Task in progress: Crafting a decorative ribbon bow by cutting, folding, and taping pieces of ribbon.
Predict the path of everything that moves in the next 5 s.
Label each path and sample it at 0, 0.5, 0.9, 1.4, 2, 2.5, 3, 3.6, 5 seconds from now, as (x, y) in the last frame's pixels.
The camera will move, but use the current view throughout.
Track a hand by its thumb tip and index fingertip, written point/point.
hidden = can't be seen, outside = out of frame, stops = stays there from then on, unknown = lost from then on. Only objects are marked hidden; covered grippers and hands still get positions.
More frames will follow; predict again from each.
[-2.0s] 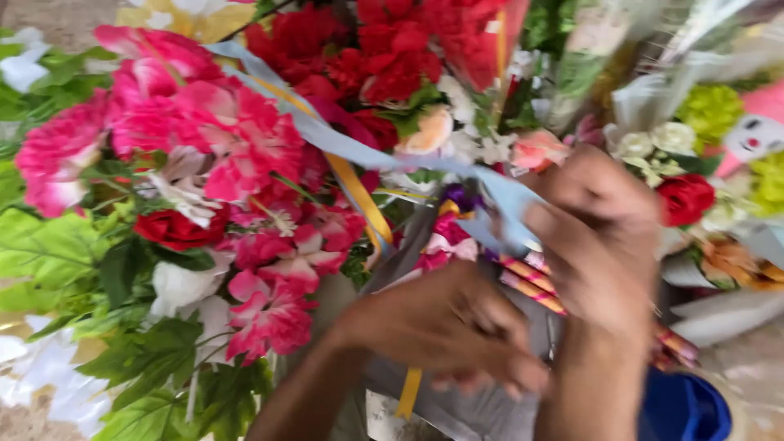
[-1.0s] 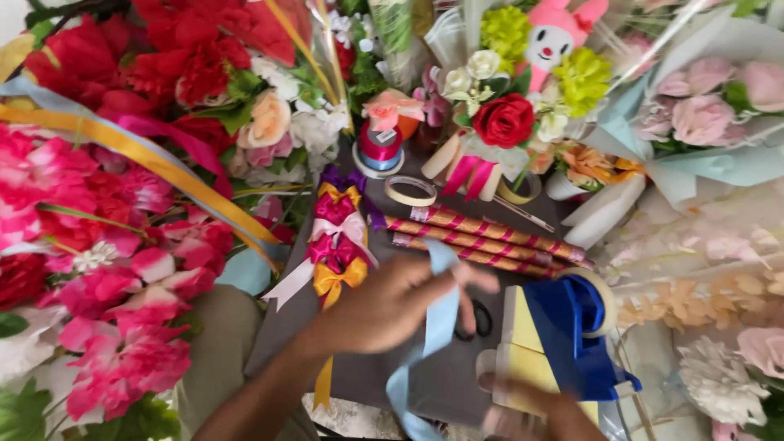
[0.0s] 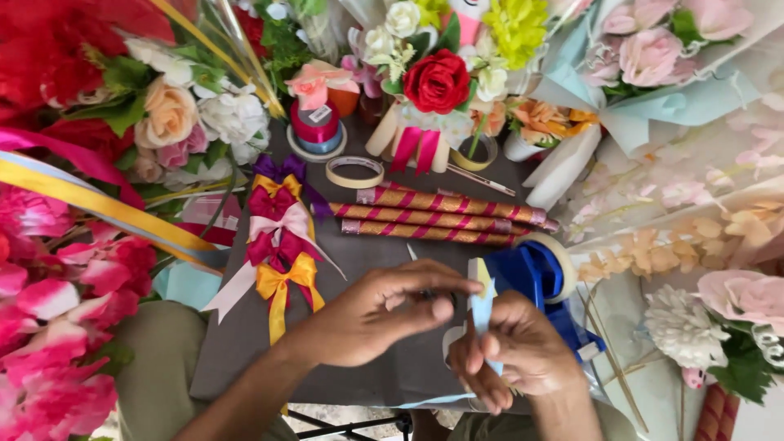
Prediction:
light blue satin ribbon strip: (485, 328) (439, 338) (434, 339) (397, 312) (371, 339) (432, 333) (419, 333) (420, 333) (388, 312)
left hand: (448, 310)/(480, 291) (433, 280)/(434, 276) (418, 271)/(424, 269) (357, 255)/(364, 249) (401, 269)/(409, 263) (434, 279)/(433, 294) (438, 276)/(473, 320) (444, 287)/(472, 310) (403, 246)/(424, 240)
right hand: (488, 345)/(471, 368) (450, 370)/(403, 288) (439, 302)/(429, 301) (417, 398)/(393, 388) (383, 359)/(436, 251) (458, 285)/(464, 265) (456, 290)/(446, 273) (457, 284)/(445, 272) (428, 294)/(418, 283)

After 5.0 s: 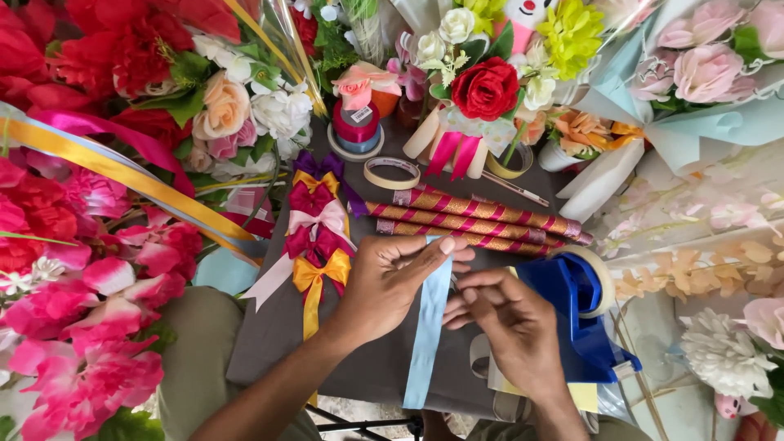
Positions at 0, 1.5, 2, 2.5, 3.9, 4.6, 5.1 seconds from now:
light blue satin ribbon strip: (430, 312) (440, 328) (457, 324) (462, 322) (449, 301) (445, 299) (440, 294)
left hand: (450, 248)/(468, 244) (460, 257)/(478, 266) (464, 276)/(439, 311) (472, 296)/(423, 314) (455, 280)/(486, 310) (448, 269)/(477, 258) (462, 273)/(449, 240)
right hand: (468, 297)/(457, 285) (451, 307)/(457, 284) (479, 284)/(476, 273) (485, 274)/(476, 283) (447, 339)/(446, 311) (438, 312)/(419, 306) (431, 327)/(417, 330)

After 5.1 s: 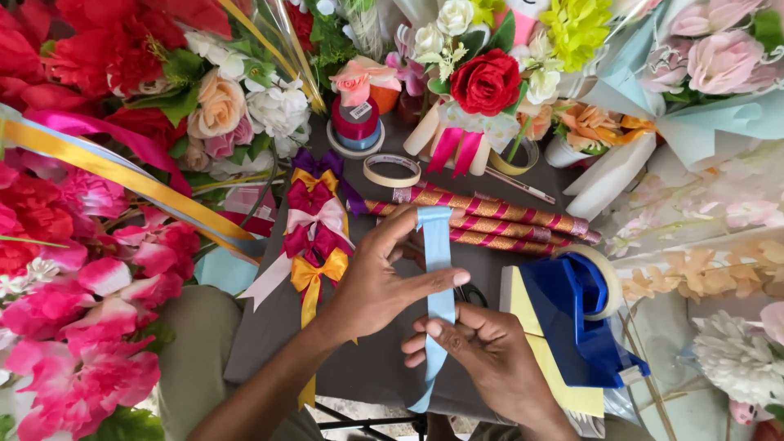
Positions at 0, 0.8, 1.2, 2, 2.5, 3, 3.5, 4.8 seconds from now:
light blue satin ribbon strip: (440, 296) (435, 300) (442, 315) (436, 315) (494, 340) (513, 322) (497, 330) (454, 326)
left hand: (461, 275)/(449, 241) (455, 266)/(441, 225) (461, 269)/(420, 254) (450, 266)/(439, 198) (472, 303)/(464, 243) (491, 384)/(502, 333) (487, 409)/(511, 348) (469, 386)/(494, 308)
right hand: (430, 330)/(416, 333) (427, 352)/(415, 370) (438, 399)/(417, 395) (442, 391)/(424, 402) (547, 388)/(514, 392) (596, 277)/(562, 278) (553, 251)/(522, 253) (460, 299)/(450, 294)

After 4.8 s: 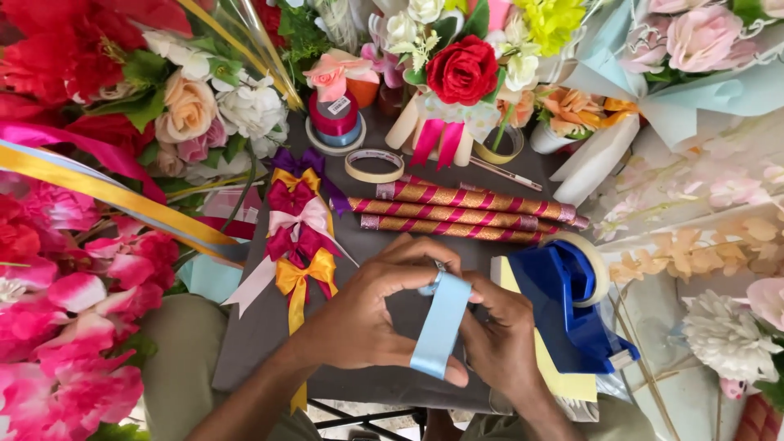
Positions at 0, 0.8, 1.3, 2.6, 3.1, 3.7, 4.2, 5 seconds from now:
light blue satin ribbon strip: (441, 322) (432, 278) (416, 279) (459, 325) (468, 333) (484, 323) (472, 336) (447, 310)
left hand: (456, 385)/(479, 303) (453, 298)/(452, 231) (437, 264)/(420, 217) (464, 318)/(465, 270) (472, 353)/(465, 300) (489, 391)/(493, 331) (490, 399)/(487, 333) (472, 361)/(488, 283)
right hand: (448, 294)/(437, 290) (421, 301)/(419, 303) (415, 318)/(411, 321) (549, 386)/(521, 386) (581, 315)/(551, 320) (528, 245)/(507, 261) (500, 245)/(473, 254) (453, 311)/(464, 259)

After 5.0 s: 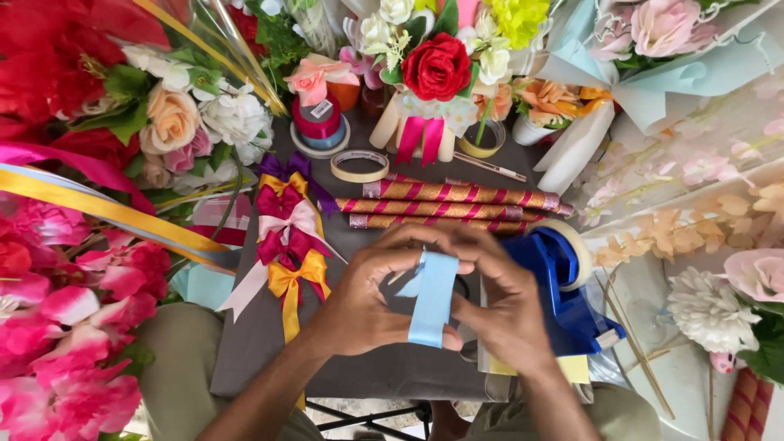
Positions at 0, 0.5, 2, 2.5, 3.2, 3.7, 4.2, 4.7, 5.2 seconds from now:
light blue satin ribbon strip: (432, 298) (424, 266) (445, 273) (430, 268) (430, 265) (432, 270) (428, 266) (428, 263) (447, 290)
left hand: (457, 342)/(468, 267) (450, 294)/(443, 228) (434, 301)/(426, 290) (455, 301)/(450, 247) (456, 299)/(452, 248) (456, 305)/(455, 244) (455, 302)/(448, 248) (443, 296)/(443, 245) (463, 328)/(461, 280)
right hand: (441, 300)/(448, 248) (443, 284)/(439, 283) (392, 339)/(426, 287) (518, 266)/(495, 252) (420, 294)/(413, 284) (423, 300)/(412, 296) (449, 268)/(448, 248) (438, 287)/(436, 266) (460, 271)/(458, 253)

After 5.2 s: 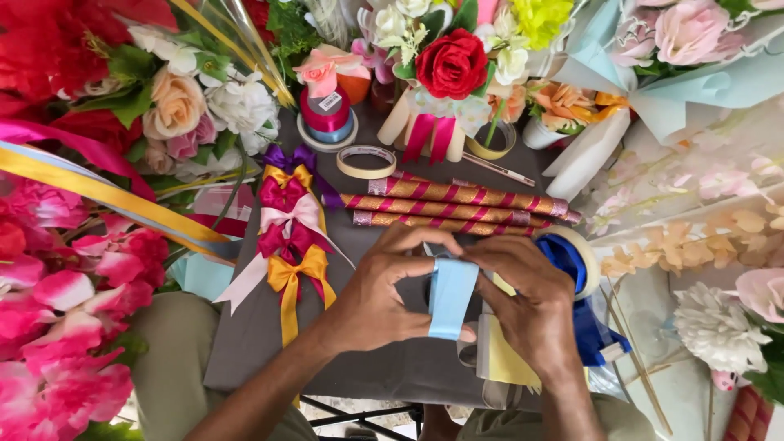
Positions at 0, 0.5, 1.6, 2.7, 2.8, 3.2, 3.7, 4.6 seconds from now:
light blue satin ribbon strip: (451, 295) (425, 278) (425, 280) (423, 294) (431, 300) (451, 307) (483, 320) (426, 296)
left hand: (466, 336)/(466, 286) (445, 298)/(441, 236) (448, 294)/(443, 231) (440, 286)/(433, 234) (445, 297)/(439, 247) (462, 327)/(455, 286) (492, 376)/(488, 329) (453, 332)/(458, 262)
right hand: (466, 276)/(465, 257) (468, 368)/(457, 324) (420, 286)/(412, 285) (445, 384)/(447, 398) (466, 398)/(468, 409) (550, 315)/(539, 329) (516, 251)/(499, 257) (442, 290)/(442, 277)

